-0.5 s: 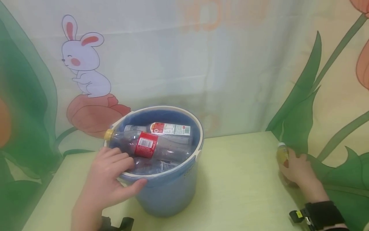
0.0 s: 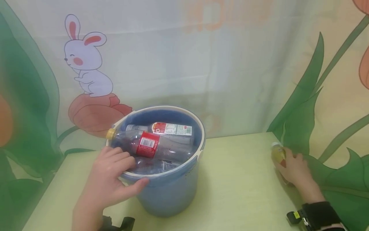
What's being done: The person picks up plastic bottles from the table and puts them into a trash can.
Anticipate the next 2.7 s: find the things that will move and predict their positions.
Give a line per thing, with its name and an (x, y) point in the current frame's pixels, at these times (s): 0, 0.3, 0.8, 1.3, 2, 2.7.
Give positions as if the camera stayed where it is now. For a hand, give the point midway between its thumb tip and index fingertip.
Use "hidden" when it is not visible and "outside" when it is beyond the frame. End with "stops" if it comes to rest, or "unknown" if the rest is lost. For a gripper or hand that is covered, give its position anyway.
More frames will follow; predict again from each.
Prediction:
small plastic bottle with yellow and red label and white cap: (282, 163) (281, 162) (277, 159) (275, 155) (240, 106) (161, 118)
right hand: (267, 151) (265, 151) (262, 146) (258, 142) (226, 101) (154, 116)

